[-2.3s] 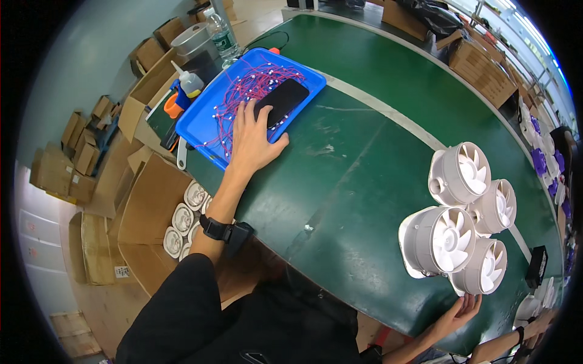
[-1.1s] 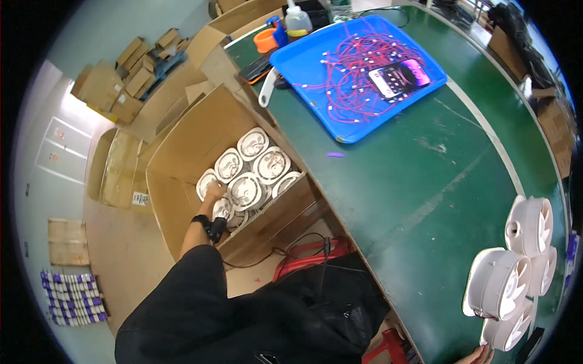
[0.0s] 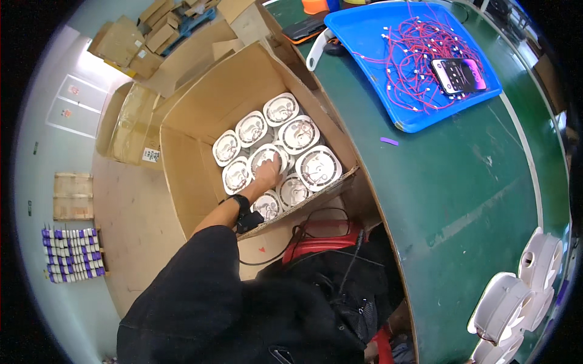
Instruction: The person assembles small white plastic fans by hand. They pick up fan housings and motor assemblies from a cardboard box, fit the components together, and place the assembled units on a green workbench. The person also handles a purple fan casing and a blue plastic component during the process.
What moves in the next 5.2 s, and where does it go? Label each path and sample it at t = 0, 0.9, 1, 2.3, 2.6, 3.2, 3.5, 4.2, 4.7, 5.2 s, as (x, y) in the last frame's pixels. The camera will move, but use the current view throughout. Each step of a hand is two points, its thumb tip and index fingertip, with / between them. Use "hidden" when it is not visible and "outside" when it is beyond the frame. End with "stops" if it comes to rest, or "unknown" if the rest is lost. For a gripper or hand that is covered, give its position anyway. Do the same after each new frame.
white fan housing with wires: (318, 169) (318, 169) (318, 169) (318, 166) (319, 170) (290, 157) (278, 175) (511, 252) (507, 256) (512, 285)
white fan housing with wires: (298, 135) (297, 133) (298, 133) (298, 134) (298, 135) (266, 111) (246, 68) (549, 189) (549, 205) (553, 228)
white fan assembly with blades: (541, 260) (541, 260) (541, 260) (541, 260) (541, 260) (541, 260) (541, 260) (541, 260) (539, 294) (538, 317)
white fan assembly with blades: (501, 308) (501, 308) (501, 308) (501, 308) (501, 308) (501, 308) (501, 308) (501, 308) (494, 333) (504, 354)
left hand: (279, 176)/(275, 156) (308, 161)/(309, 136) (310, 162)/(311, 137) (305, 157)/(305, 143) (306, 160)/(305, 150) (267, 139)/(257, 131) (210, 120)/(199, 96) (518, 194)/(538, 179) (522, 223)/(536, 205) (476, 314)/(499, 311)
right hand: (471, 361)/outside (466, 358)/(471, 362) (466, 360)/(470, 363) (471, 355)/(471, 361) (472, 354)/(471, 360) (475, 359)/(477, 362) outside (526, 259)/(545, 242) (523, 295)/(528, 284) (483, 334)/(506, 317)

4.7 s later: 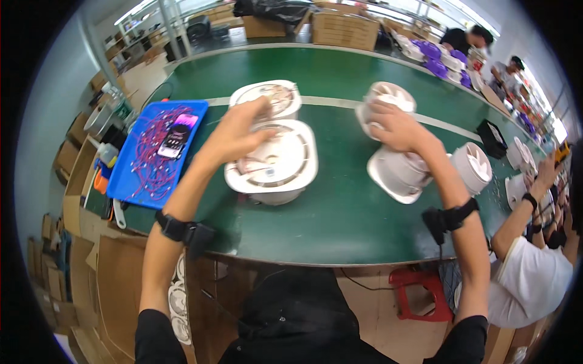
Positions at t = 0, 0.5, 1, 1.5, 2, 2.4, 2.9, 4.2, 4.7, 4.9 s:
white fan housing with wires: (272, 162) (324, 154) (320, 176) (328, 145) (346, 152) (358, 136) (362, 144) (350, 149) stops
white fan housing with wires: (266, 101) (285, 97) stops
white fan assembly with blades: (388, 106) (402, 107) stops
white fan assembly with blades: (402, 169) (419, 154) stops
left hand: (274, 134)/(267, 115) (321, 202)/(327, 174) (318, 128)/(319, 132) (277, 115)/(283, 115) (294, 144)/(292, 146) (315, 117)/(323, 86) (349, 160)/(343, 98) (330, 160)/(331, 102) (346, 165)/(333, 101) (352, 169)/(332, 94)
right hand: (374, 131)/(371, 123) (370, 190)/(361, 160) (371, 178)/(351, 131) (336, 193)/(370, 116) (389, 144)/(358, 142) (398, 134)/(362, 132) (403, 135)/(371, 133) (397, 131)/(360, 130) (395, 130)/(357, 128) (399, 132)/(362, 126)

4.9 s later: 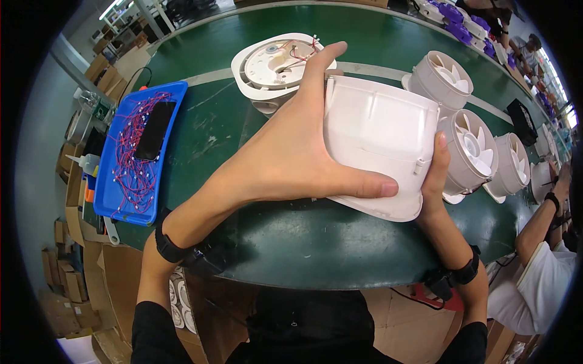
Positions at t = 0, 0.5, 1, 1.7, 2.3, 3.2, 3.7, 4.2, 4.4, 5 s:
white fan housing with wires: (378, 146) (377, 138) (365, 117) (360, 111) (361, 112) (364, 129) (372, 145) (376, 146) (376, 146) (379, 100)
left hand: (383, 185)/(348, 61) (381, 182)/(363, 46) (356, 117)/(327, 48) (331, 81)/(337, 50) (330, 83)/(337, 55) (361, 144)/(339, 59) (372, 178)/(337, 59) (370, 177)/(337, 62) (370, 178)/(334, 62) (387, 92)/(341, 43)
right hand: (447, 124)/(389, 106) (434, 112)/(387, 104) (420, 128)/(394, 102) (435, 116)/(384, 103) (396, 141)/(389, 102) (397, 138)/(388, 107) (397, 159)/(395, 112) (395, 162)/(400, 112) (396, 164)/(399, 112) (471, 158)/(442, 103)

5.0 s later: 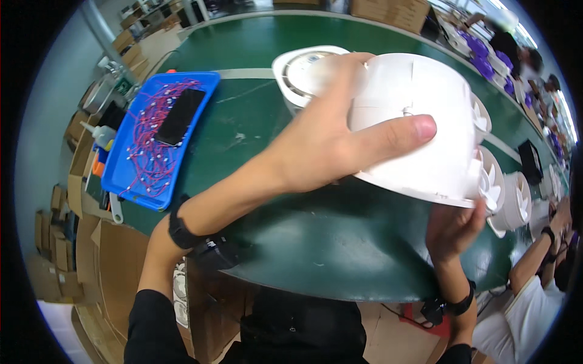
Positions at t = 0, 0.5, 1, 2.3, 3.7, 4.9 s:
white fan housing with wires: (414, 129) (411, 141) (414, 138) (414, 161) (440, 123) (396, 144)
left hand: (437, 130)/(389, 70) (409, 170)/(367, 67) (410, 175)/(377, 71) (373, 213)/(392, 71) (432, 135)/(393, 50) (407, 122)/(386, 84)
right hand: (484, 192)/(463, 138) (482, 178)/(434, 138) (477, 181)/(438, 131) (450, 230)/(460, 128) (486, 181)/(420, 132) (458, 165)/(414, 136)

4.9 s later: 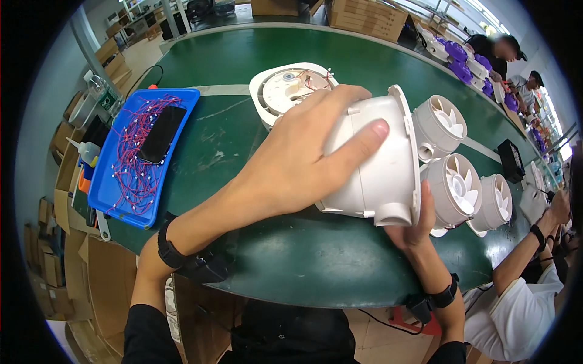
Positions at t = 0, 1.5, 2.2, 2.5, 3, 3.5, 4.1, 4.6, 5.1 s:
white fan housing with wires: (369, 159) (396, 188) (378, 169) (388, 164) (394, 157) (394, 157) (393, 158) (396, 157) (397, 156)
left hand: (377, 141)/(358, 102) (345, 220)/(413, 152) (349, 194)/(379, 108) (357, 161)/(374, 95) (351, 129)/(346, 122) (299, 54)/(344, 100) (356, 125)/(331, 150) (367, 132)/(341, 147) (278, 48)/(350, 83)
right hand: (431, 175)/(388, 148) (469, 173)/(409, 135) (439, 163)/(399, 143) (451, 161)/(404, 140) (452, 162)/(410, 138) stops

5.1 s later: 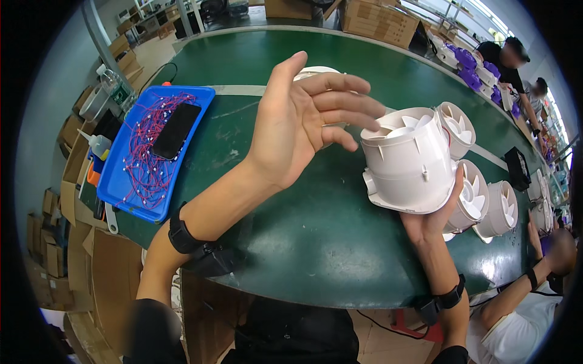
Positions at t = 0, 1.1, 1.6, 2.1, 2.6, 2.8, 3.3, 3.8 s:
white fan housing with wires: (408, 160) (408, 163) (400, 170) (397, 181) (388, 188) (377, 198) (367, 206) (363, 208)
left hand: (301, 49)/(367, 87) (387, 145)/(383, 144) (369, 132)/(359, 125) (384, 204)/(407, 106) (383, 144)/(383, 112) (381, 158)/(372, 110) (359, 219)/(380, 148) (371, 203)/(376, 146)
right hand: (458, 168)/(425, 145) (460, 168)/(424, 146) (456, 178)/(427, 148) (439, 199)/(425, 143) (387, 248)/(437, 148) (369, 258)/(425, 179) (365, 266)/(403, 199) (365, 266)/(401, 190)

